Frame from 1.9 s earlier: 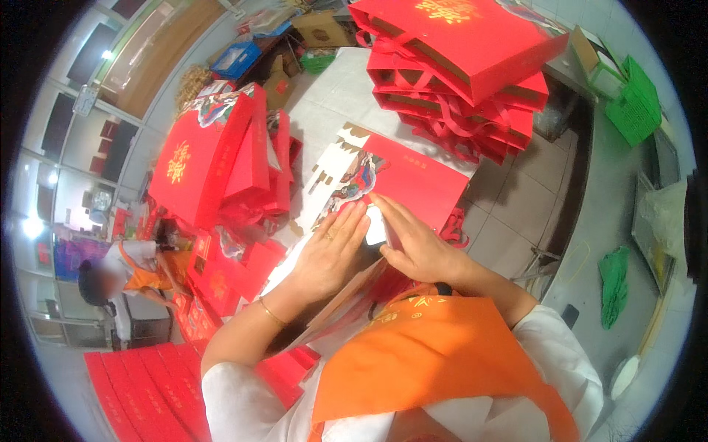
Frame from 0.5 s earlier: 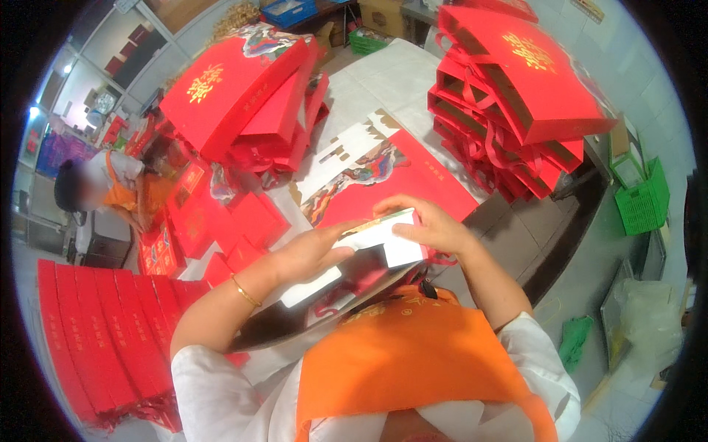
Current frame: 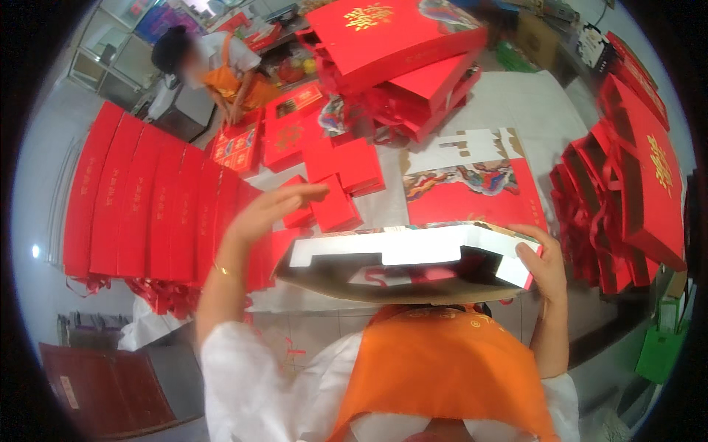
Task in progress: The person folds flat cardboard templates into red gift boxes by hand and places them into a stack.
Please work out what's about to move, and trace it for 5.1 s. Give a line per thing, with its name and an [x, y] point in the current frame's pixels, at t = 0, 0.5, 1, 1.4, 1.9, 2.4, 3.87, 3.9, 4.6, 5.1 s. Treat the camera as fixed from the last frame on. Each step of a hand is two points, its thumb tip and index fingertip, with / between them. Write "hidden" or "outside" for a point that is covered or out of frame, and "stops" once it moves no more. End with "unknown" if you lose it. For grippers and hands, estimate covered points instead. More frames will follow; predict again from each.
red cardboard gift bag with ribbon handles: [404, 263] [404, 266] [396, 263] [397, 263] [393, 255] [395, 259] [398, 248] [396, 249] [393, 240] [394, 225]
left hand: [301, 199]/[322, 189] [309, 230]/[305, 209] [295, 226]/[292, 215] [289, 238]/[307, 228] [297, 203]/[305, 192] [298, 212]/[308, 198] [321, 222]/[321, 192] [322, 221]/[321, 190] [345, 244]/[356, 232] [353, 237]/[364, 218]
right hand: [518, 249]/[511, 230] [509, 247]/[499, 227] [502, 248]/[499, 231] [505, 257]/[500, 243] [490, 276]/[468, 262] [483, 287]/[485, 278] [477, 289]/[485, 257] [476, 292]/[485, 257] [478, 288]/[484, 265] [465, 284]/[480, 250]

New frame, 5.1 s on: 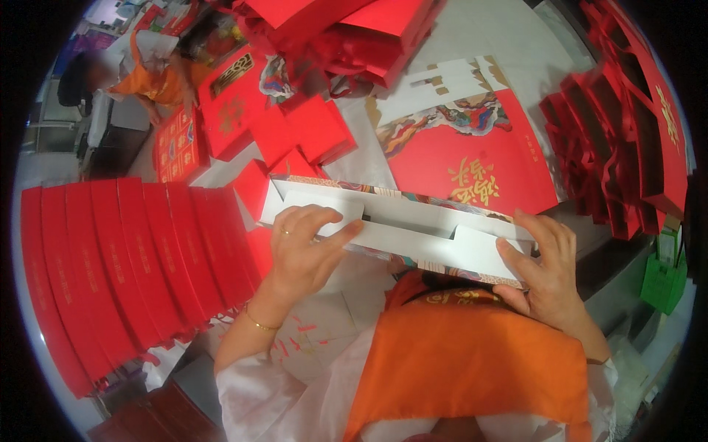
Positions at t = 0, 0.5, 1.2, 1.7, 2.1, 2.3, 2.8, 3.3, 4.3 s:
red cardboard gift bag with ribbon handles: [396, 230] [400, 222] [395, 228] [400, 237] [414, 241] [409, 242] [412, 246] [435, 232] [454, 270]
left hand: [345, 252]/[353, 225] [339, 240]/[359, 215] [326, 232]/[326, 206] [308, 239]/[310, 210] [318, 238]/[298, 199] [319, 239]/[303, 211] [327, 267]/[310, 200] [389, 218]/[411, 171] [448, 256]/[482, 220]
right hand: [496, 289]/[509, 246] [496, 285]/[507, 244] [490, 295]/[502, 256] [490, 303]/[500, 270] [499, 307]/[514, 274] [496, 307]/[510, 276] [490, 306]/[496, 274] [482, 296]/[480, 260] [491, 313]/[498, 277]

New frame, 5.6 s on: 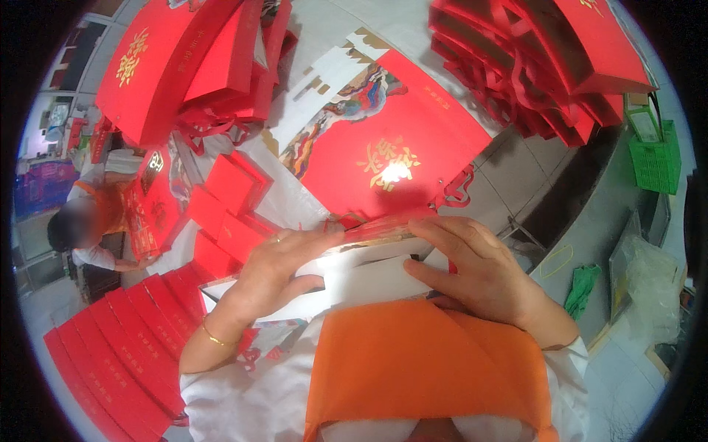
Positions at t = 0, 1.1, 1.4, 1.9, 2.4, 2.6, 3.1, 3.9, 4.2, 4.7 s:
red cardboard gift bag with ribbon handles: [354, 271] [357, 277] [361, 278] [375, 265] [396, 255] [402, 247] [409, 248] [328, 263] [313, 281] [302, 302]
left hand: [326, 285]/[335, 237] [356, 286]/[356, 237] [354, 284]/[364, 238] [353, 285]/[365, 246] [377, 285]/[389, 248] [380, 273]/[389, 235] [387, 276]/[396, 234] [378, 289]/[322, 217] [377, 301]/[337, 246] [254, 333]/[240, 327]
right hand: [438, 301]/[419, 270] [421, 305]/[411, 276] [427, 304]/[421, 288] [448, 300]/[427, 289] [466, 288]/[451, 266] [475, 282]/[461, 253] [478, 274]/[469, 247] [402, 279]/[370, 215] [381, 290]/[342, 258] [376, 313]/[329, 284]

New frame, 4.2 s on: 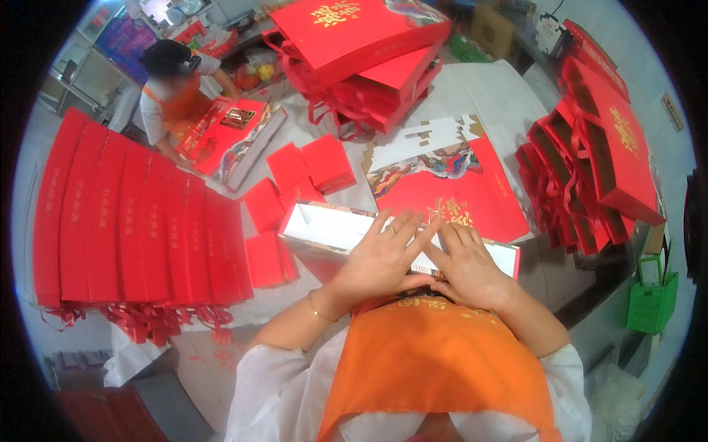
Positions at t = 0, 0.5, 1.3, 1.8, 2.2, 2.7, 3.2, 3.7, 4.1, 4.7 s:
red cardboard gift bag with ribbon handles: [393, 245] [380, 254] [378, 255] [392, 229] [381, 158] [413, 173] [425, 216] [396, 186] [416, 197] [428, 196]
left hand: [435, 282]/[437, 222] [299, 267]/[295, 253] [297, 269]/[270, 239] [319, 267]/[308, 251] [342, 234]/[340, 214] [327, 249]/[334, 233] [358, 254]/[357, 237] [316, 225]/[296, 206] [304, 247]/[301, 232] [335, 248]/[327, 235]
right hand: [432, 282]/[425, 238] [423, 297]/[412, 247] [433, 291]/[419, 246] [467, 277]/[460, 224] [526, 250]/[550, 183] [471, 227]/[473, 218] [541, 216]/[537, 190] [514, 147]/[490, 142] [529, 163]/[507, 151] [528, 156]/[513, 153]

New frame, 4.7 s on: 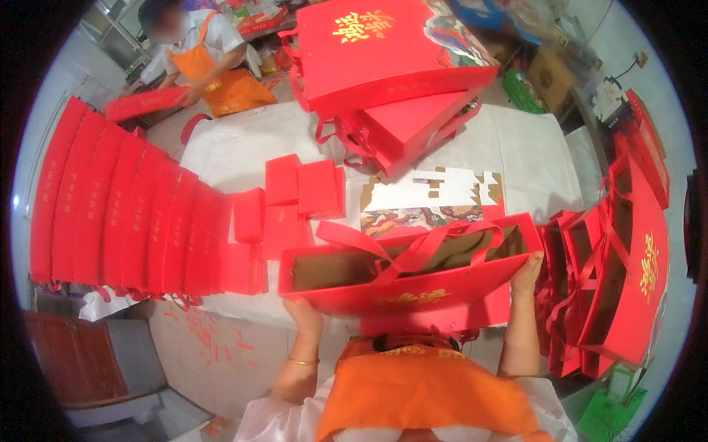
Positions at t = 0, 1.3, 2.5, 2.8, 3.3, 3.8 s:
red cardboard gift bag with ribbon handles: [409, 267] [387, 59] outside outside [198, 139] [198, 139]
red cardboard gift bag template with white flaps: [431, 232] [431, 232] [431, 232] [431, 232] [431, 232] [431, 262]
left hand: [297, 292]/[297, 271] [199, 219]/[205, 199] [284, 283]/[291, 278] [284, 286]/[292, 280] [151, 340]/[187, 372] [248, 299]/[316, 329]
right hand: [538, 253]/[524, 239] [501, 143]/[476, 143] outside [422, 10]/outside [386, 35]/[352, 2] [490, 272]/[502, 261]

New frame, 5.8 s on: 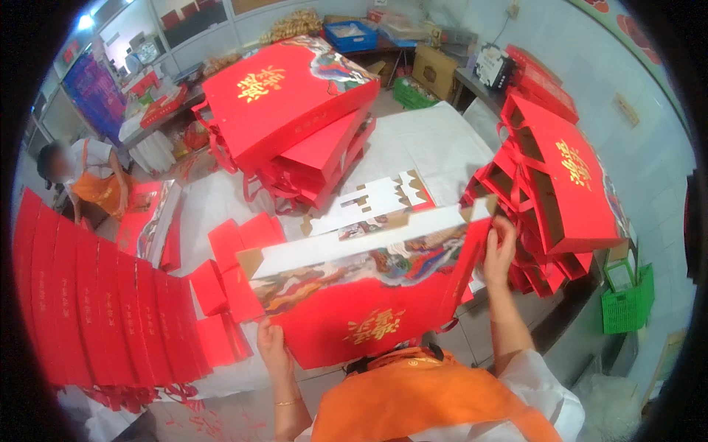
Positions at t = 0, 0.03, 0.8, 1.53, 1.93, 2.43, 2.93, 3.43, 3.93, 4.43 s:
red cardboard gift bag template with white flaps: [371, 290] [372, 290] [336, 335] [315, 336] [300, 346] [324, 320] [339, 317] [322, 335] [333, 312] [336, 294]
left hand: [281, 323]/[274, 313] [274, 328]/[267, 317] [241, 324]/[237, 316] [216, 330]/[236, 311] [189, 333]/[201, 297] [233, 335]/[222, 287] [253, 334]/[247, 300] [243, 352]/[239, 320] [245, 318]/[240, 300] [238, 327]/[237, 315]
right hand: [491, 242]/[495, 233] [500, 226]/[505, 211] [337, 375]/[343, 351] [303, 340]/[320, 330] [289, 320]/[310, 314] [287, 298]/[277, 288] [271, 308]/[263, 290] [359, 300]/[358, 267] [374, 279]/[382, 250] [449, 250]/[428, 219]

